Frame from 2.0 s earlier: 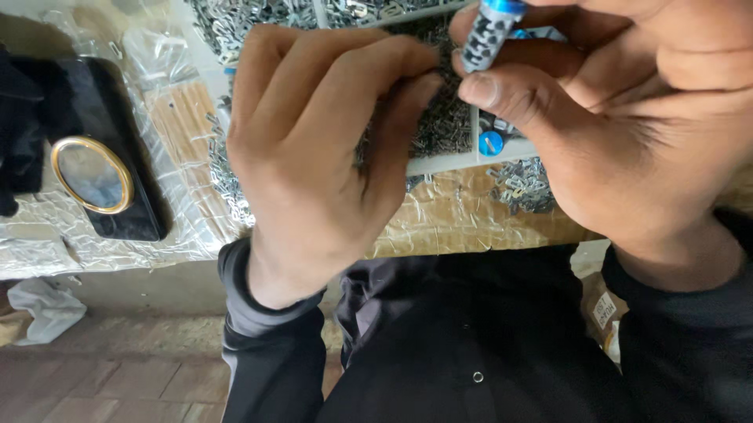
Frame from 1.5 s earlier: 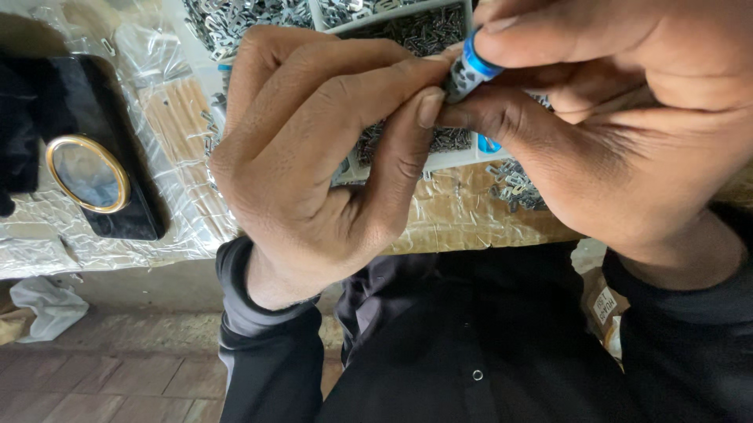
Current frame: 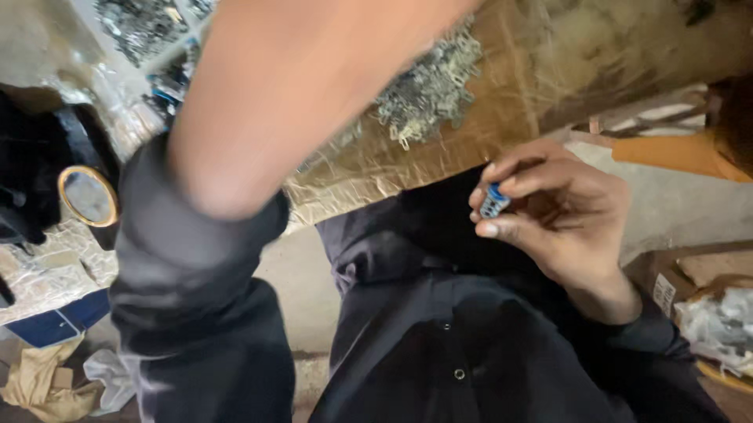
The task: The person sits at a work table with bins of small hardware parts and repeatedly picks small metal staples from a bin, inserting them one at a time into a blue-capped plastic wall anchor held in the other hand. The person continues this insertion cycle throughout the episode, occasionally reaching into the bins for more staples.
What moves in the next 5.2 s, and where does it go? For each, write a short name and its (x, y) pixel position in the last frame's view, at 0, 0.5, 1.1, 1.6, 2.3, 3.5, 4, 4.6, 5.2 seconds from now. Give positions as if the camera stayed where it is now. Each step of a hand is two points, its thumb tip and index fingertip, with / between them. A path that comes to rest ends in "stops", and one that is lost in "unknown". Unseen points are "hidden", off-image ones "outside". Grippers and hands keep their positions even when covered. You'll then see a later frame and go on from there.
blue-capped grey slotted cylinder: (494, 201) (618, 152) (522, 158) (442, 228) (434, 238) (387, 239) (376, 238) (421, 227) (397, 223)
pair of black-headed keys on a ring: hidden (500, 161) (489, 112) stops
right hand: (493, 224)/(511, 201) (573, 182)/(634, 107) (505, 189)/(529, 132) (440, 250)/(448, 215) (437, 255)/(438, 227) (392, 259)/(386, 226) (385, 259)/(368, 218) (423, 253)/(421, 209) (405, 258)/(399, 218)

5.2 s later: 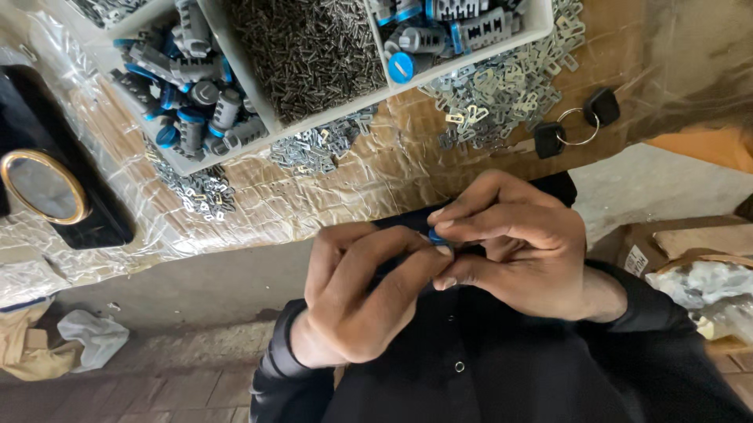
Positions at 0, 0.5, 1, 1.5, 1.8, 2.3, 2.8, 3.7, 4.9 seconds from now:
blue-capped grey slotted cylinder: (439, 239) (522, 248) (489, 243) (451, 238) (445, 254) (461, 246) (480, 254) (492, 238) (429, 256)
left hand: (421, 266)/(425, 255) (425, 204)/(440, 181) (413, 224)/(429, 203) (430, 260)/(431, 249) (432, 253)/(424, 252) (410, 225)/(398, 195) (405, 213)/(389, 179) (391, 200)/(394, 171) (415, 285)/(411, 270)
right hand: (446, 277)/(446, 236) (516, 271)/(529, 224) (484, 273)/(494, 224) (456, 260)/(451, 219) (455, 278)/(446, 234) (467, 272)/(458, 225) (477, 275)/(478, 228) (490, 262)/(500, 210) (438, 287)/(434, 251)

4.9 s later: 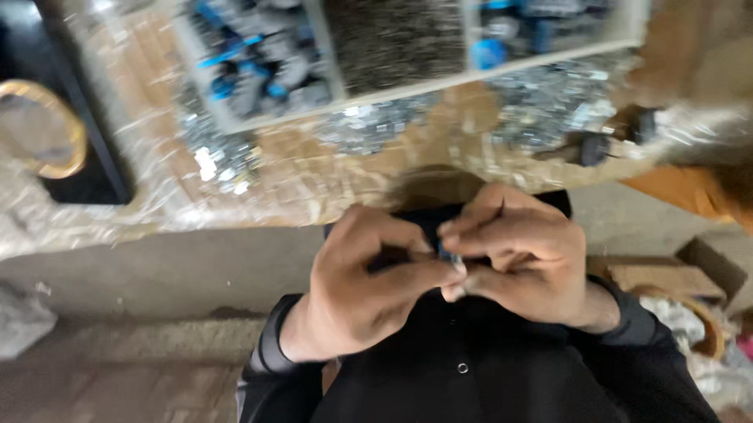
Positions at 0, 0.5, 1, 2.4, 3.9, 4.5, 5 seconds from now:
blue-capped grey slotted cylinder: (449, 254) (429, 276) (434, 262) (486, 255) (688, 216) (438, 259) hidden
pair of black-headed keys on a ring: (619, 139) (619, 139) (619, 139) (619, 139) (622, 138) (366, 275) hidden
left hand: (436, 281)/(440, 264) (304, 194)/(258, 156) (321, 190)/(259, 147) (460, 204)/(445, 162) (606, 206)/(635, 166) (387, 269)/(368, 245) (335, 70)/(298, 40)
right hand: (454, 285)/(456, 249) (435, 292)/(425, 253) (443, 290)/(435, 257) (492, 280)/(488, 235) (647, 238)/(679, 209) (435, 274)/(445, 245) (512, 93)/(558, 43)

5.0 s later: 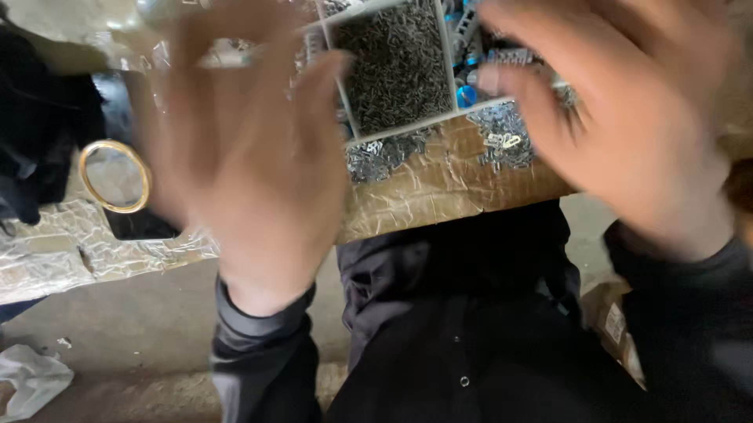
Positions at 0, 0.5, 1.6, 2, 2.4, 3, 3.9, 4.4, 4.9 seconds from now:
blue-capped grey slotted cylinder: hidden outside (460, 37) (456, 61) (465, 2) (447, 47) (450, 23) (449, 40) (451, 58)
left hand: (350, 116)/(324, 97) (410, 63)/(390, 50) (431, 65)/(414, 45) (438, 83)/(414, 61) (429, 35)/(403, 10) (427, 67)/(413, 52) (424, 59)/(395, 44) (434, 71)/(417, 50) (431, 73)/(411, 55)
right hand: (484, 123)/(511, 86) (485, 18)/outside (447, 66)/outside (472, 83)/(475, 35) (456, 45)/outside (464, 71)/(473, 6) (449, 58)/outside (465, 72)/(467, 7) (453, 91)/(454, 32)

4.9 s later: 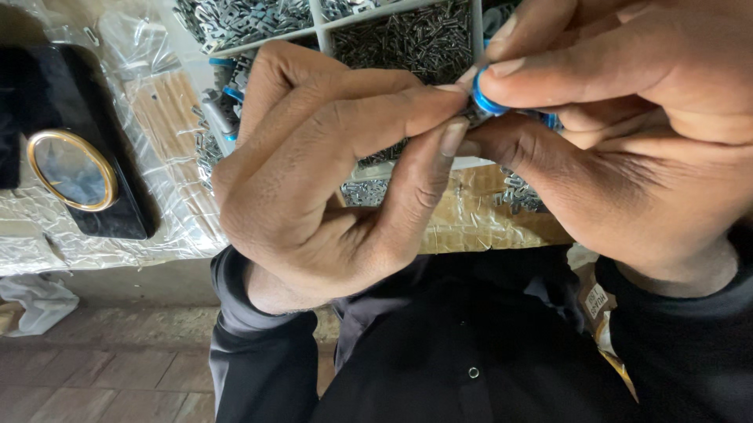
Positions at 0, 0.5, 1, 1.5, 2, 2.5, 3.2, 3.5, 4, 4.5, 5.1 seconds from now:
blue-capped grey slotted cylinder: (486, 98) (479, 100) (489, 103) (490, 106) (486, 78) (492, 75) (482, 77) (498, 40) (736, 260) (567, 275) (714, 209)
left hand: (458, 125)/(434, 106) (460, 124)/(439, 105) (443, 127)/(431, 111) (442, 133)/(434, 122) (447, 106)/(441, 82) (434, 113)/(386, 84) (452, 98)/(418, 58) (409, 97)/(405, 81) (742, 171)/outside (539, 346)/(622, 310) (548, 240)/(594, 228)
right hand: (481, 134)/(497, 71) (488, 130)/(497, 79) (489, 134)/(515, 69) (477, 136)/(517, 75) (492, 104)/(516, 57) (496, 119)/(526, 46) (493, 120)/(512, 44) (477, 82)/(508, 12) (678, 264)/outside (560, 292)/(587, 267) (660, 224)/outside

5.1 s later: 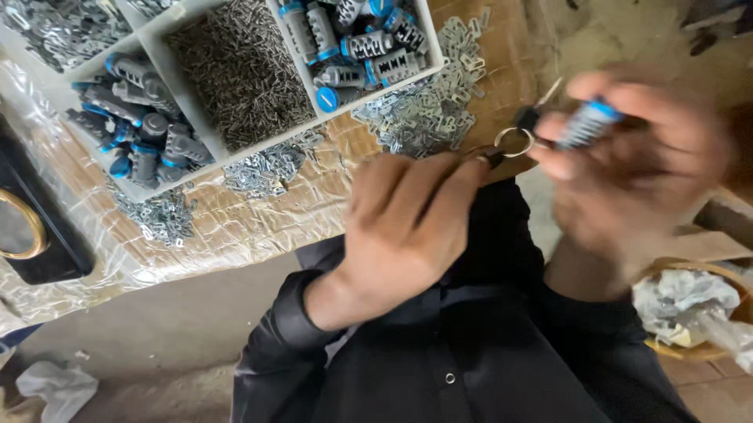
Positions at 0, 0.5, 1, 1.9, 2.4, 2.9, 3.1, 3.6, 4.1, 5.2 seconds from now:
blue-capped grey slotted cylinder: (587, 125) (511, 212) (349, 297) (410, 249) (388, 288) (403, 254) (397, 267) (405, 272) (406, 251) (405, 269)
pair of black-headed keys on a ring: (513, 141) (497, 143) stops
left hand: (444, 190)/(467, 162) (327, 247)/(332, 239) (279, 242)/(230, 211) (348, 256)/(340, 253) (383, 287)/(356, 246) (328, 248)/(311, 230) (348, 225)/(311, 186) (349, 247)/(348, 241) (387, 264)/(376, 255) (344, 246)/(332, 234)
right hand: (552, 154)/(619, 99) (501, 239)/(518, 184) (356, 313)/(346, 286) (417, 271)/(409, 228) (398, 300)/(381, 265) (408, 283)/(401, 240) (410, 292)/(398, 250) (407, 290)/(396, 248) (413, 274)/(406, 236) (412, 293)/(402, 249)

